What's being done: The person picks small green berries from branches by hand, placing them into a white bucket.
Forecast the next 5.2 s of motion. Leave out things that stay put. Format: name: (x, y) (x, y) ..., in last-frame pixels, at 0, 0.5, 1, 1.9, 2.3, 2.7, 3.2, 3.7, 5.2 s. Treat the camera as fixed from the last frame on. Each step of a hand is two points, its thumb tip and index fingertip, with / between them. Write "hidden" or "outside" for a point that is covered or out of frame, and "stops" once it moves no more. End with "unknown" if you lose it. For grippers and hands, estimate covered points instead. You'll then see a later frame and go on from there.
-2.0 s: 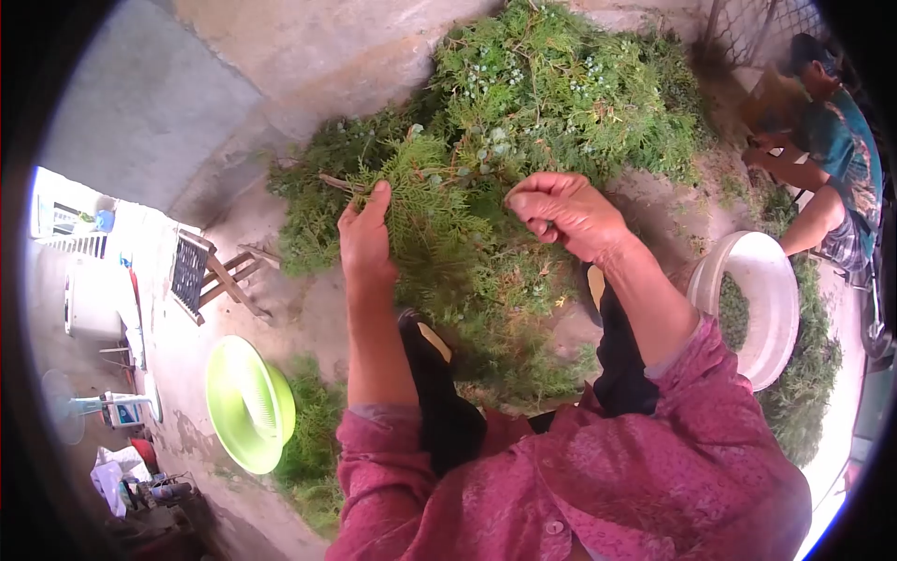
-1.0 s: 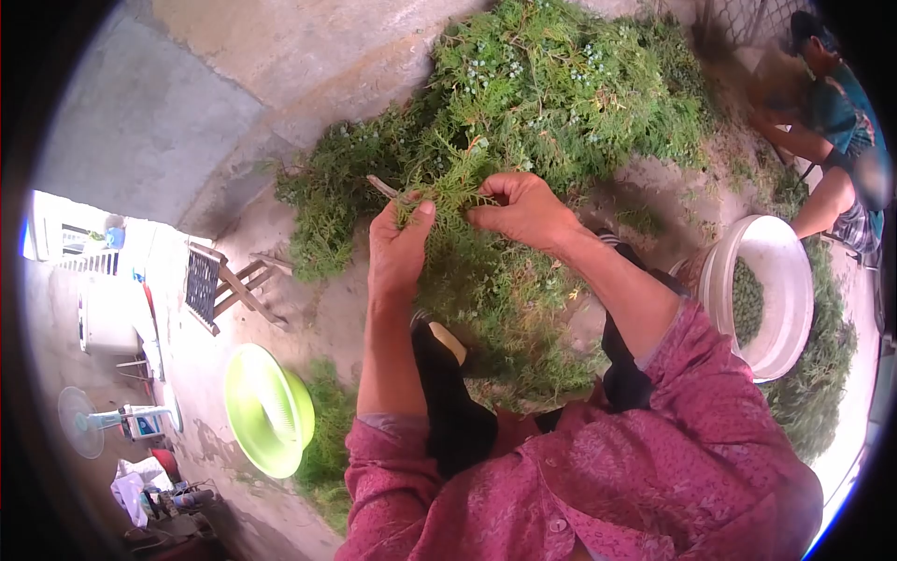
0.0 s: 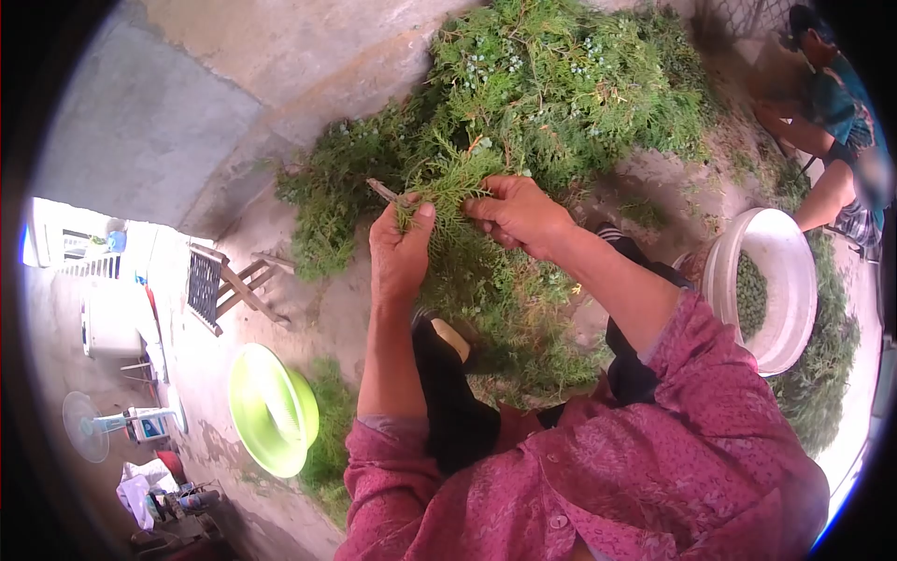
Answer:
leafy cypress branch with berries: (451, 199) (430, 206) (452, 220) (432, 245) (427, 246) (436, 247) (450, 244) (446, 246) (440, 199)
left hand: (428, 205)/(430, 197) (383, 204)/(385, 199) (410, 206)/(404, 211) (372, 225)/(371, 220) (366, 225)/(361, 218) (384, 223)/(380, 217) (412, 232)/(404, 221) (402, 229)/(391, 221) (388, 195)/(400, 191)
right hand: (469, 209)/(468, 207) (502, 192)/(497, 196) (498, 181)/(502, 180) (495, 194)/(478, 180) (506, 197)/(504, 197) (485, 208)/(471, 198) (483, 227)/(463, 210) (496, 252)/(491, 244) (457, 214)/(466, 219)

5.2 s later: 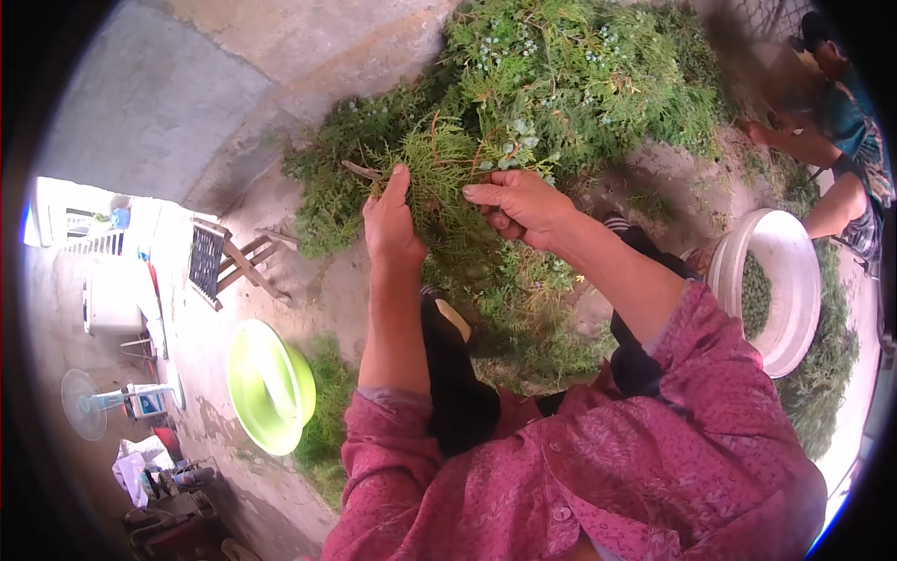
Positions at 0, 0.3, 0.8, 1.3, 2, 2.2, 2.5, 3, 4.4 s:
leafy cypress branch with berries: (448, 175) (446, 175) (450, 167) (450, 173) (460, 174) (467, 174) (467, 174) (444, 184) (445, 274)
handful of small green berries: hidden (495, 211) hidden hidden hidden hidden hidden (534, 222) hidden
left hand: (396, 169)/(408, 166) (394, 170)/(406, 165) (399, 171)/(415, 161) (399, 173)/(409, 169) (415, 170)/(426, 171) (421, 171)/(440, 170) (424, 172)/(438, 171) (375, 171)/(387, 167) (386, 248)/(404, 236)
right hand: (466, 190)/(474, 196) (472, 198)/(478, 202) (460, 207)/(457, 194) (456, 219)/(450, 207) (458, 202)/(461, 183) (461, 204)/(465, 181) (464, 200)/(469, 180) (515, 208)/(511, 206) (670, 307)/(667, 290)

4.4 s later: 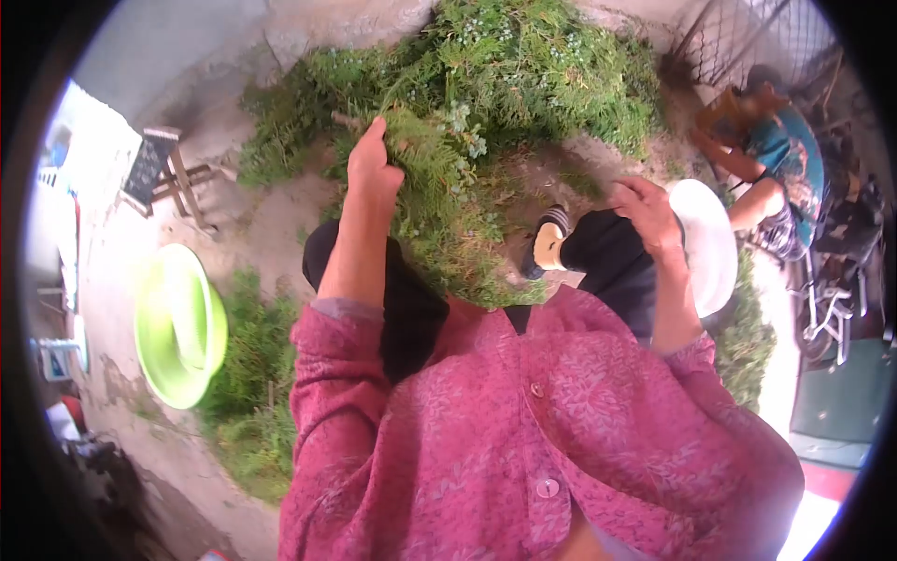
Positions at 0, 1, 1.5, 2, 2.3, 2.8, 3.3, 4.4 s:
leafy cypress branch with berries: (425, 154) (529, 184) (541, 210) (521, 216) (500, 207) (516, 221) (524, 221) (516, 222)
left hand: (382, 118)/(396, 116) (513, 144)/(513, 143) (539, 215)/(554, 151) (506, 218)/(503, 201) (487, 184)/(479, 194) (514, 194)/(484, 217) (527, 238)/(521, 221) (511, 231)/(509, 211)
right hand: (618, 189)/(613, 184) (537, 236)/(548, 226) (568, 235)/(554, 222) (581, 202)/(562, 208) (553, 213)/(546, 216) (544, 204)/(536, 190) (550, 207)/(543, 199) (545, 206)/(537, 202)

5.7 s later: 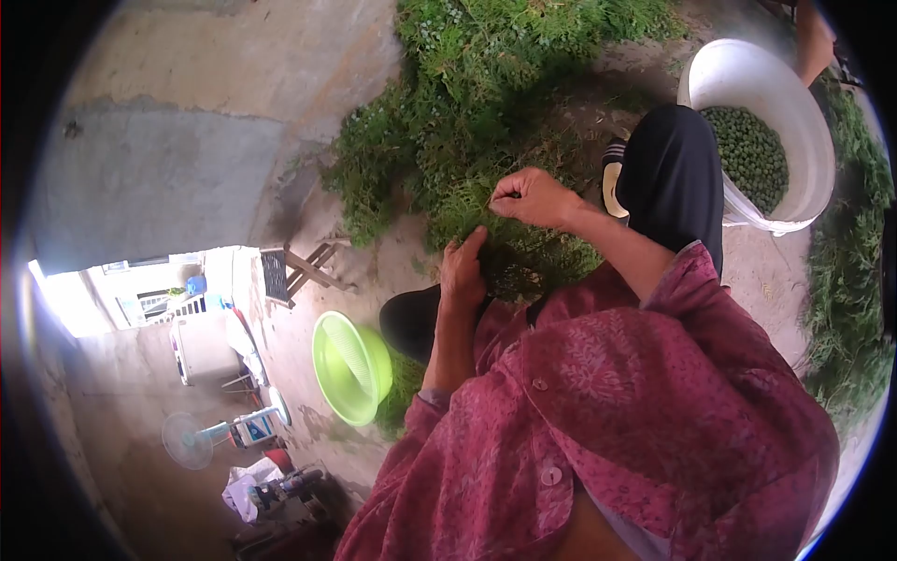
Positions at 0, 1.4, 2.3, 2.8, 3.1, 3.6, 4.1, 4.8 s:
leafy cypress branch with berries: (493, 238) (493, 230) (492, 228) (502, 241) (499, 246) (507, 246) stops
handful of small green berries: hidden (516, 168) hidden hidden (522, 202) hidden hidden hidden
left hand: (490, 240)/(488, 226) (474, 230)/(476, 218) (481, 233)/(481, 219) (477, 238)/(482, 236) (479, 244)/(485, 246) (495, 242)/(498, 233) (508, 245)/(508, 235) (483, 226)/(491, 232)
right hand: (494, 206)/(495, 210) (519, 156)/(515, 152) (505, 201)/(503, 196) (521, 171)/(514, 175) (504, 192)/(498, 193) (502, 198)/(502, 201) (501, 201)/(503, 204) (502, 198)/(511, 201)

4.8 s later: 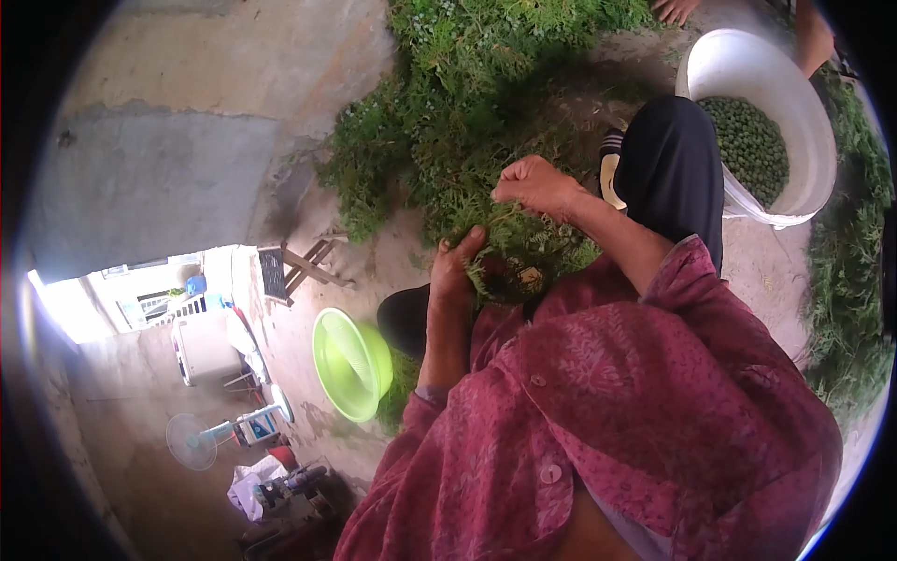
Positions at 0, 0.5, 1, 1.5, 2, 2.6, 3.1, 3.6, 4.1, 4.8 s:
leafy cypress branch with berries: (505, 245) (486, 252) (495, 243) (484, 250) (492, 241) (478, 237) (470, 233) (445, 241) stops
left hand: (477, 222)/(486, 228) (434, 238)/(446, 260) (459, 219)/(460, 259) (444, 226)/(448, 253) (456, 216)/(464, 228) (412, 226)/(422, 242) (424, 219)/(438, 226) (427, 223)/(443, 226) (405, 225)/(415, 229) (405, 228)/(419, 230)
right hand: (496, 193)/(506, 196) (485, 204)/(478, 204) (488, 210)/(488, 213) (481, 220)/(475, 213) (482, 210)/(485, 213) (725, 69)/(715, 57) (515, 199)/(501, 171) (467, 242)/(470, 228) (470, 228)/(465, 233) (455, 238)/(460, 241)

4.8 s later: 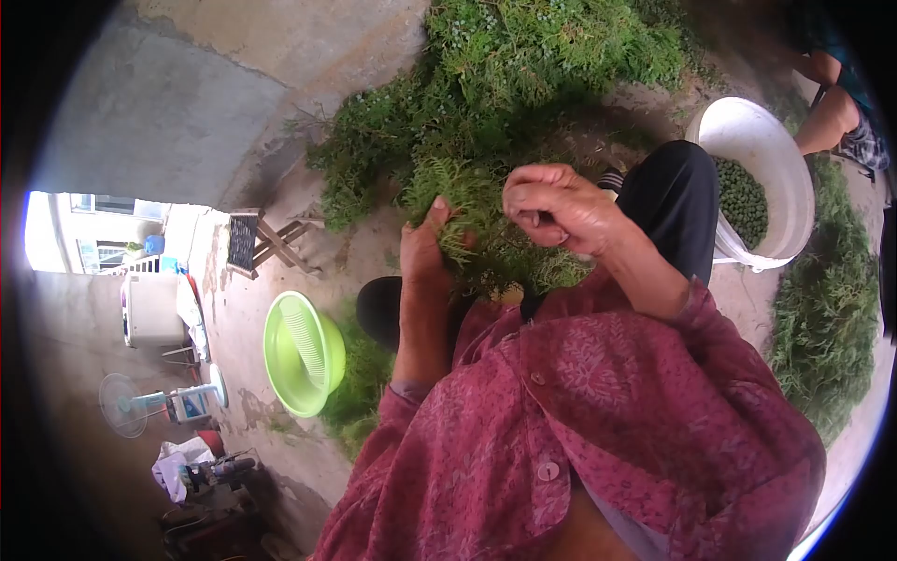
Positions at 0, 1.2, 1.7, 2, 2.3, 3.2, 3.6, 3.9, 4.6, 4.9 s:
leafy cypress branch with berries: (474, 219) (494, 214) (486, 214) (470, 213) (459, 209) (464, 188) (471, 190) (478, 191) (494, 188) (489, 195)
handful of small green berries: hidden (557, 173) (539, 198) hidden hidden hidden (528, 182) (532, 181) (541, 178) hidden
left hand: (440, 198)/(450, 205) (431, 205)/(435, 237) (422, 205)/(446, 208) (413, 206)/(439, 200) (425, 206)/(427, 185) (494, 214)/(476, 199) (480, 197)/(482, 199) (485, 198)/(490, 204) (493, 194)/(495, 206) (496, 202)/(497, 213)
right hand: (510, 207)/(511, 212) (551, 153)/(543, 164) (508, 183)/(508, 189) (516, 197)/(516, 196) (513, 205)/(517, 203) (484, 198)/(487, 199) (506, 161)/(501, 161) (499, 184)/(494, 179) (527, 164)/(522, 167) (514, 171)/(511, 172)

